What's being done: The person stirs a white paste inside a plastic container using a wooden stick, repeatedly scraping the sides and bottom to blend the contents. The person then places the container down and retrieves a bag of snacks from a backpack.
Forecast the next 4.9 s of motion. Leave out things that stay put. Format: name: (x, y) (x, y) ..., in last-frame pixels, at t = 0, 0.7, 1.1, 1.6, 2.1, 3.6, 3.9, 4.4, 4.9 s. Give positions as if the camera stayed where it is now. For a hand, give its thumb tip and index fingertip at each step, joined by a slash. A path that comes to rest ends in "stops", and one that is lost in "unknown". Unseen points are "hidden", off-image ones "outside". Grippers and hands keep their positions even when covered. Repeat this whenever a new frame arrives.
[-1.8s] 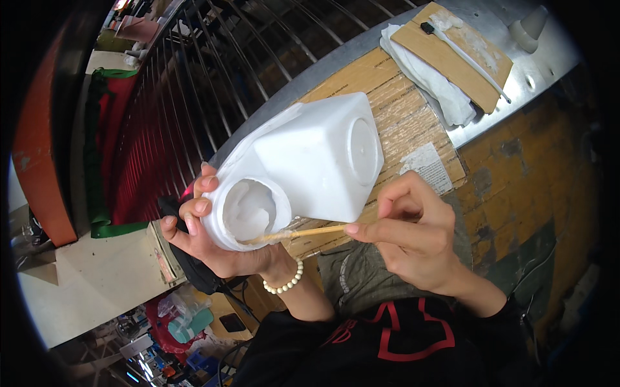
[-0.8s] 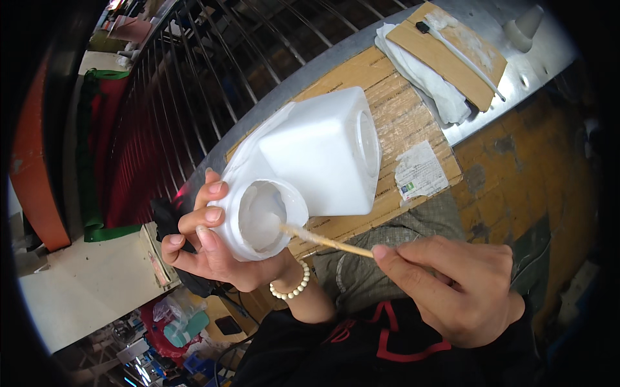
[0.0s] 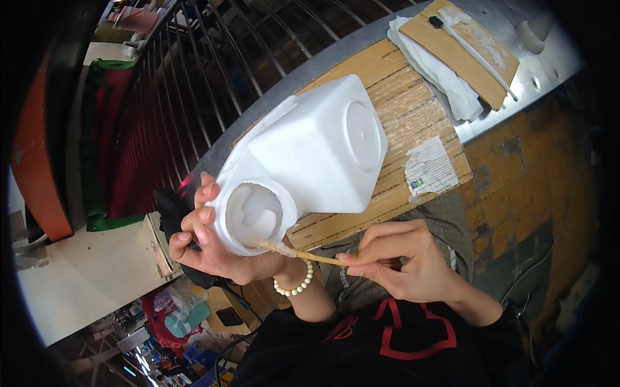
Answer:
white plastic container: (300, 163) (297, 157) (301, 155) (302, 156) (305, 155) (298, 156) (292, 157) (288, 153) (293, 155)
wooden stick: (312, 256) (311, 235) (312, 239) (317, 238) (329, 240) (311, 242) (294, 239) (287, 231) (291, 235)
left hand: (200, 238)/(181, 227) (193, 231)/(174, 224) (198, 228)/(174, 222) (199, 226)/(173, 224) (199, 224)/(172, 222) (193, 234)/(175, 222) (195, 233)/(180, 221) (190, 224)/(179, 220) (197, 231)/(181, 223)
right hand: (351, 269)/(347, 265) (353, 264)/(339, 252) (356, 265)/(338, 245) (362, 269)/(345, 255) (371, 254)/(353, 271) (346, 264)/(337, 248) (340, 248)/(330, 242) (333, 257)/(313, 248) (342, 256)/(331, 247)

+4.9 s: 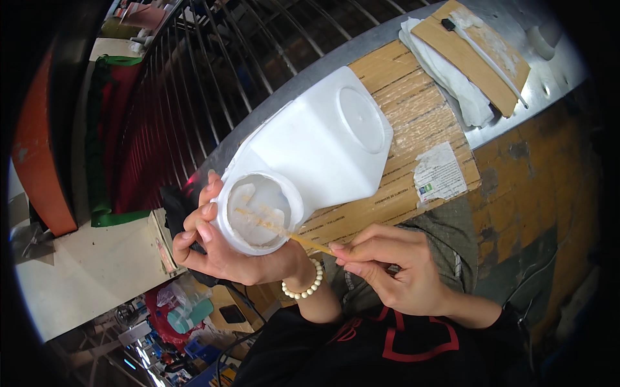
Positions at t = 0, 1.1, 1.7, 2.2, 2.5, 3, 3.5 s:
wooden stick: (298, 238) (298, 229) (302, 229) (297, 225) (294, 227) (296, 225) (291, 223)
left hand: (203, 232)/(187, 224) (203, 227)/(186, 220) (199, 224)/(184, 214) (196, 218)/(183, 208) stops
right hand: (349, 260)/(338, 251) (346, 257)/(331, 255) (356, 241)/(339, 229) (343, 253)/(328, 251) (346, 251)/(332, 260) (347, 238)/(334, 247) (340, 249)/(335, 245)

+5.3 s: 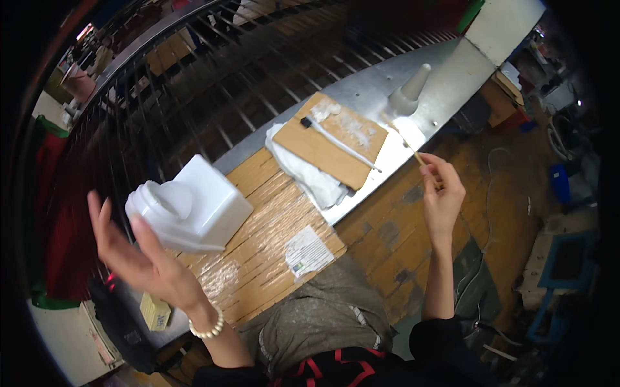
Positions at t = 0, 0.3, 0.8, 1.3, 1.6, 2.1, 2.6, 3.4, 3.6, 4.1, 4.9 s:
white plastic container: (192, 210) (192, 210) (192, 210) (192, 210) (192, 210) (192, 210) (192, 210) (192, 210) (192, 210) (196, 252) (202, 260)
wooden stick: (407, 143) (395, 136) (422, 152) (364, 150) (359, 153) (365, 158) (365, 166) (391, 155) (269, 208) (221, 293) (216, 336)
white toothbrush with black bristles: (339, 144) (339, 144) (337, 136) (318, 152) (309, 144) (307, 144) (307, 144) (320, 160) stops
left hand: (126, 220)/(116, 196) (358, 180)/(360, 168) (334, 173)/(328, 160) (329, 172)/(326, 156) (348, 183)/(319, 147) (356, 194)/(315, 148) (353, 193)/(313, 148) (166, 278)/(122, 206) (121, 160)/(125, 159) (121, 285)/(97, 255) (130, 297)/(106, 286)
right hand: (426, 167)/(424, 156) (406, 168)/(407, 156) (372, 174)/(374, 171) (384, 172)/(382, 161) (384, 177)/(380, 167) (391, 181)/(382, 165) (401, 185)/(387, 177) (399, 194)/(386, 188) (319, 232)/(309, 217) (276, 296)/(264, 289) (265, 347)/(246, 336)

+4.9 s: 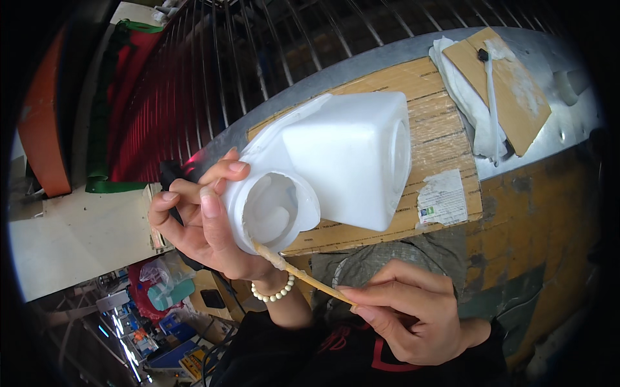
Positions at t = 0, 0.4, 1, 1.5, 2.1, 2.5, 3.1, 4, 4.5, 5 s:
white plastic container: (318, 169) (326, 160) (336, 147) (336, 149) (336, 148) (335, 149) (326, 150) (330, 145) (329, 149) (323, 146)
wooden stick: (302, 276) (317, 262) (323, 214) (319, 178) (340, 174) (317, 181) (318, 197) (329, 177) (330, 191) (335, 181)
left hand: (200, 202)/(167, 183) (212, 184)/(176, 179) (220, 161)/(180, 158) (216, 169)/(188, 153) (220, 163)/(184, 151) (218, 164)/(184, 154) (208, 170)/(181, 155) (213, 159)/(185, 144) (208, 169)/(199, 147) unknown
right hand: (357, 307)/(344, 289) (366, 304)/(348, 289) (353, 255)/(323, 266) (347, 245)/(333, 223) (364, 214)/(347, 223) (368, 210)/(349, 218) (350, 236)/(336, 250) (359, 218)/(351, 226) (358, 216)/(350, 234) (369, 203)/(360, 199)

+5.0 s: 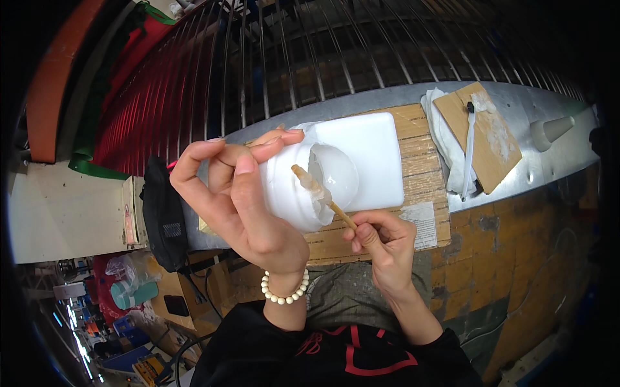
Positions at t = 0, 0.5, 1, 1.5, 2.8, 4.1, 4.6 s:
white plastic container: (326, 166) (320, 163) (312, 165) (309, 181) (313, 181) (292, 168) (289, 171)
wooden stick: (327, 200) (343, 188) (331, 205) (295, 260) (295, 215) (363, 86) (487, 32)
right hand: (355, 222)/(347, 218) (365, 230)/(354, 219) (354, 241)/(338, 246) (348, 287)/(333, 274) (373, 243)/(340, 223) (482, 64)/(464, 48) (557, 86)/(544, 65)

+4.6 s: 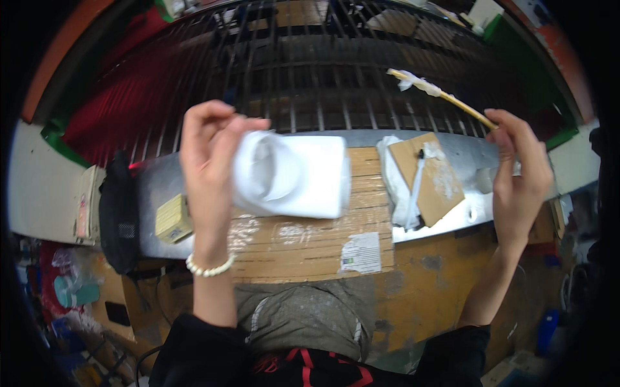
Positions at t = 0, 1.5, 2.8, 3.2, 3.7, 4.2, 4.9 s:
white plastic container: (291, 176) (301, 185) (258, 195) (162, 240) stops
wooden stick: (446, 96) (451, 228) (451, 228) hidden hidden hidden hidden
white toothbrush with black bristles: (416, 189) (443, 184) (340, 249) (251, 304) hidden hidden hidden
black mesh bag with straps: (119, 217) (119, 217) (119, 217) (119, 217) (126, 215) (79, 249) hidden
left hand: (237, 123)/(232, 111) (291, 242)/(289, 220) (308, 206)/(277, 121) (226, 286)/(239, 280) (178, 266)/(158, 261) (83, 314)/(73, 306) unknown
right hand: (501, 136)/(492, 120) (434, 195)/(438, 192) (351, 259)/(352, 237) (175, 182)/(162, 168) (132, 162)/(143, 135) (87, 153)/(89, 137) unknown

